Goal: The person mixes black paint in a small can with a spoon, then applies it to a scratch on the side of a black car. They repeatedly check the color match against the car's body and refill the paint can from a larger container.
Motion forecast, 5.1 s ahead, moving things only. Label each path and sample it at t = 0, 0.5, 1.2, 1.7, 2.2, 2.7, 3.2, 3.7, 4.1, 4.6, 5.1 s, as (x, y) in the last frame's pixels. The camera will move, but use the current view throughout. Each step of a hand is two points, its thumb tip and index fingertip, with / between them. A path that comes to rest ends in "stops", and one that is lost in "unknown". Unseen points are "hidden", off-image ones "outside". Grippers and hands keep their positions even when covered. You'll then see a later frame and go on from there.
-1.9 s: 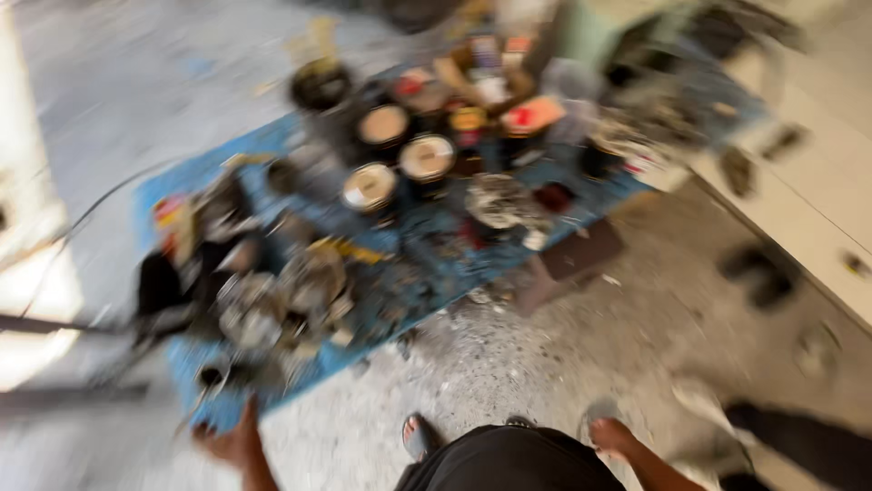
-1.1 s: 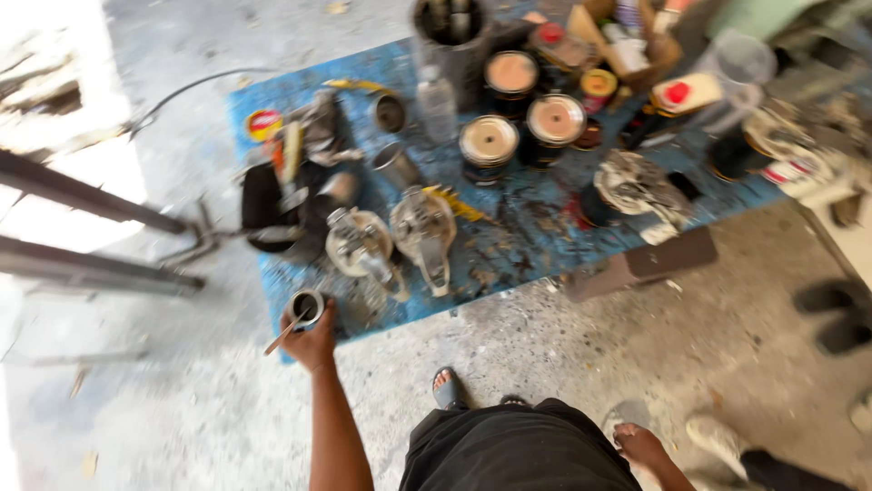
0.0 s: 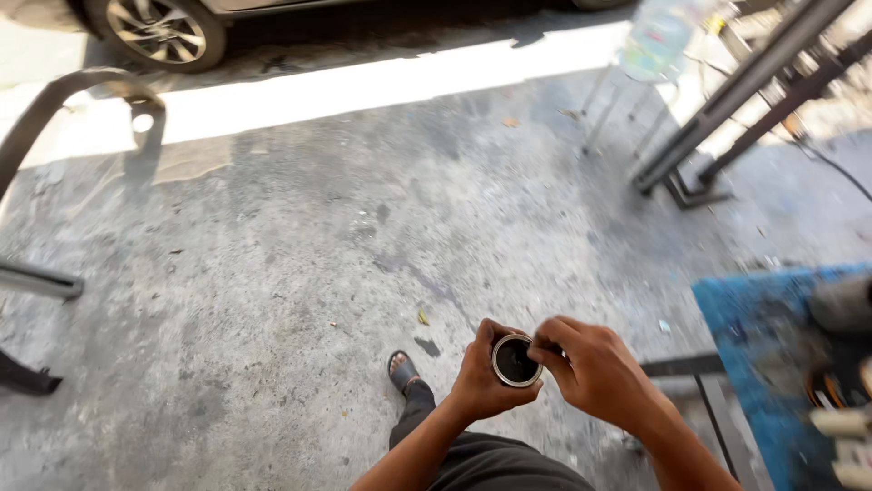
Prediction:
small metal cup of black paint: (516, 360) (316, 217) (184, 99) (67, 57) outside outside outside outside outside outside outside
metal spoon: (530, 356) (297, 199) hidden hidden outside outside outside outside outside outside outside
left hand: (539, 385)/(513, 341) (336, 228)/(314, 199) (208, 96)/(180, 90) (94, 55)/(71, 50) outside outside outside outside outside outside outside
right hand: (533, 354)/(543, 355) (312, 204)/(307, 208) (146, 52)/(162, 69) (14, 2)/(31, 22) outside outside outside outside outside outside outside

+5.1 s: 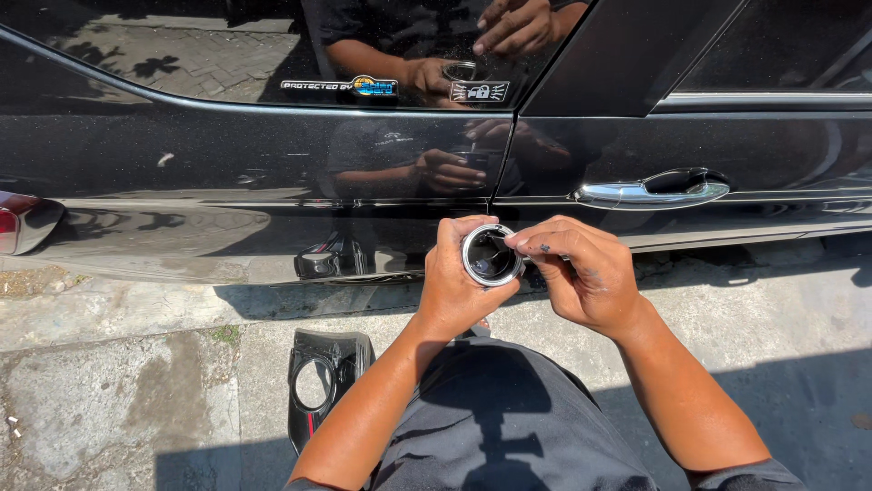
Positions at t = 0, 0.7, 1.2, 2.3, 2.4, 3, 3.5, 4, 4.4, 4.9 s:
small metal cup of black paint: (492, 255) (497, 233) (497, 220) (491, 226) (492, 222) (489, 226) (498, 242) (584, 332) outside outside
metal spoon: (515, 247) (541, 220) (567, 175) (567, 174) (572, 170) (575, 183) (568, 224) (630, 352) outside outside
left hand: (515, 274)/(481, 230) (521, 251)/(485, 209) (530, 240)/(485, 202) (525, 242)/(480, 208) (528, 238)/(479, 203) (524, 243)/(476, 207) (526, 258)/(486, 220) (605, 358)/(582, 306) outside outside
right hand: (524, 246)/(520, 254) (539, 208)/(533, 207) (616, 135)/(612, 131) (617, 144)/(616, 138) (629, 140)/(626, 134) (629, 160)/(630, 155) (610, 208)/(609, 206) (650, 351)/(638, 348) outside outside

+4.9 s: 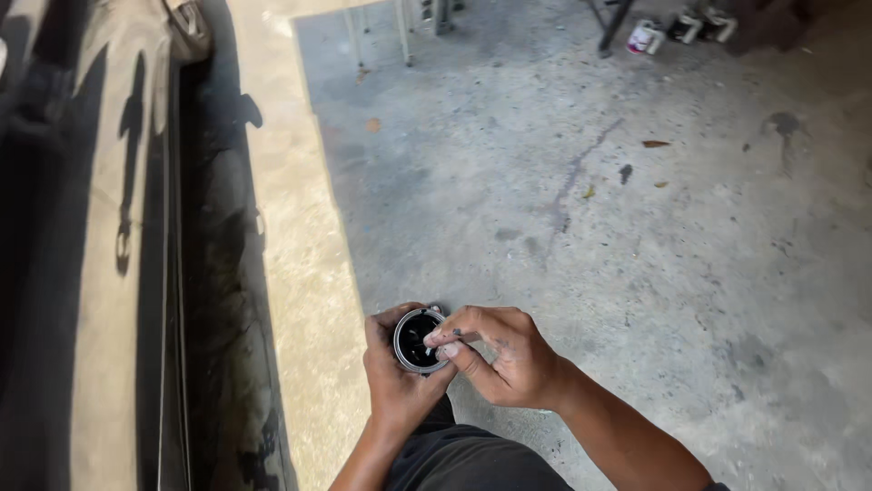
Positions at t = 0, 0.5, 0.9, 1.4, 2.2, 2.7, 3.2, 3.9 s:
small metal cup of black paint: (422, 340) (631, 123) (754, 45) outside outside outside outside outside
metal spoon: (441, 341) (674, 105) (804, 36) outside outside outside outside outside
left hand: (458, 350)/(410, 315) (655, 140)/(631, 104) (774, 61)/(758, 28) outside outside outside outside outside
right hand: (450, 345)/(436, 339) (670, 106)/(673, 96) (809, 27)/(805, 26) outside outside outside outside outside

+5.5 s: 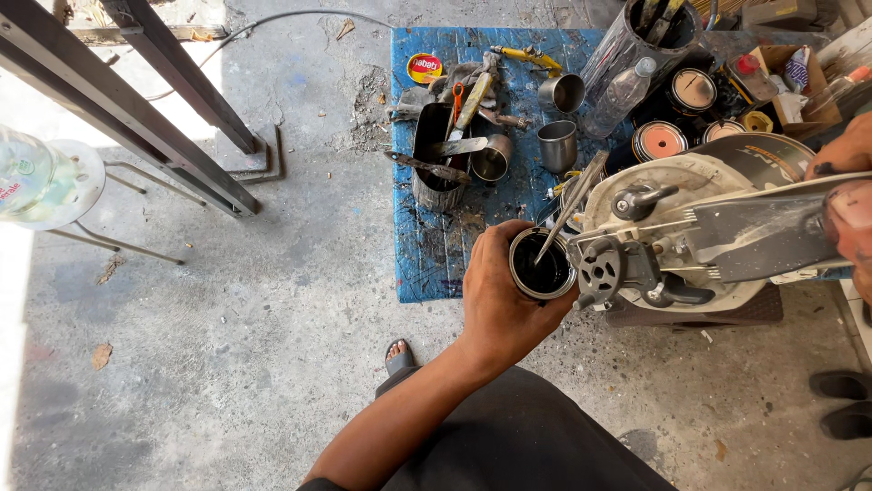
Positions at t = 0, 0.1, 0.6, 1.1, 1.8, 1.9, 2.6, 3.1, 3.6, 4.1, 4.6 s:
small metal cup of black paint: (542, 263) (541, 264) (542, 273) (545, 276) (543, 272) (540, 274) (439, 300) (445, 296) (428, 304) (431, 303) (445, 299)
metal spoon: (568, 209) (567, 209) (569, 223) (572, 227) (567, 228) (564, 231) (457, 267) (463, 261) (441, 271) (444, 269) (460, 264)
black paint can with pouring lid: (688, 229) (687, 230) (684, 242) (692, 243) (695, 234) (691, 236) (519, 267) (499, 231) stops
white-labelled paint can with pouring lid: (561, 218) (561, 218) (561, 218) (561, 218) (561, 218) (561, 218) (561, 218) (561, 218) (582, 212) stops
left hand: (572, 283)/(529, 229) (570, 285)/(528, 230) (560, 293)/(530, 239) (567, 290)/(538, 242) (570, 287)/(537, 241) (562, 288)/(534, 240) (471, 306)/(441, 273) (475, 301)/(446, 269) (460, 307)/(427, 277) (464, 305)/(429, 276) (476, 304)/(443, 272)
right hand: (817, 215)/(815, 236) (805, 213)/(801, 229) (824, 207)/(791, 200) (784, 232)/(784, 244) (779, 227)/(772, 246) (748, 247)/(768, 233) (578, 275)/(563, 284) (530, 278)/(538, 269) (605, 243)/(588, 244) (592, 255)/(586, 245) (594, 253)/(587, 246)

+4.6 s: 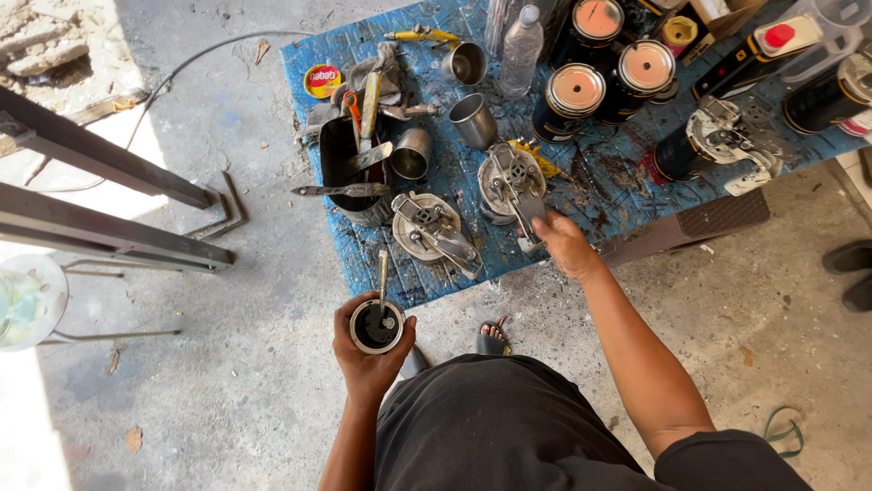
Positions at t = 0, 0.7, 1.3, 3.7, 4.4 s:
small metal cup of black paint: (377, 326) (388, 315) (407, 293) (461, 277) (437, 284)
metal spoon: (383, 285) (397, 279) (417, 248) (474, 221) (449, 228)
white-labelled paint can with pouring lid: (511, 184) (551, 224) (545, 248) (583, 248) (592, 192)
left hand: (411, 321)/(367, 299) (422, 313)/(385, 285) (442, 290)/(399, 264) (496, 283)/(446, 249) (478, 288)/(426, 253)
right hand: (533, 222)/(526, 216) (554, 236)/(572, 239) (613, 279)/(636, 249) (565, 263)/(690, 219) (707, 105)/(711, 145)

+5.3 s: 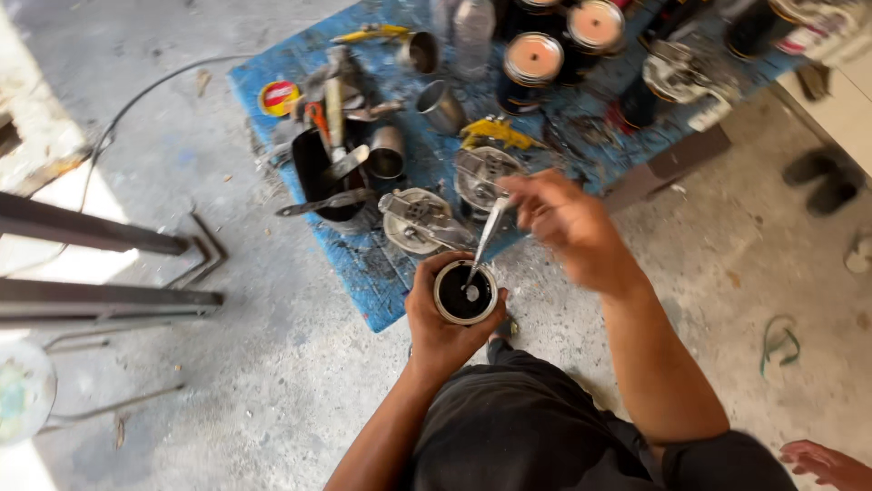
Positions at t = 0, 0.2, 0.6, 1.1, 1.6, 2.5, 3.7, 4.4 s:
small metal cup of black paint: (466, 292) (490, 293) (549, 284) (759, 250) outside outside outside outside
metal spoon: (486, 237) (509, 260) (597, 272) (867, 251) outside outside outside outside
left hand: (506, 297)/(460, 256) (528, 300)/(484, 253) (588, 295)/(549, 247) (790, 269)/(767, 216) outside outside outside outside
right hand: (545, 226)/(513, 180) (506, 234)/(499, 238) (606, 259)/(610, 276) outside/(870, 264) outside outside outside outside

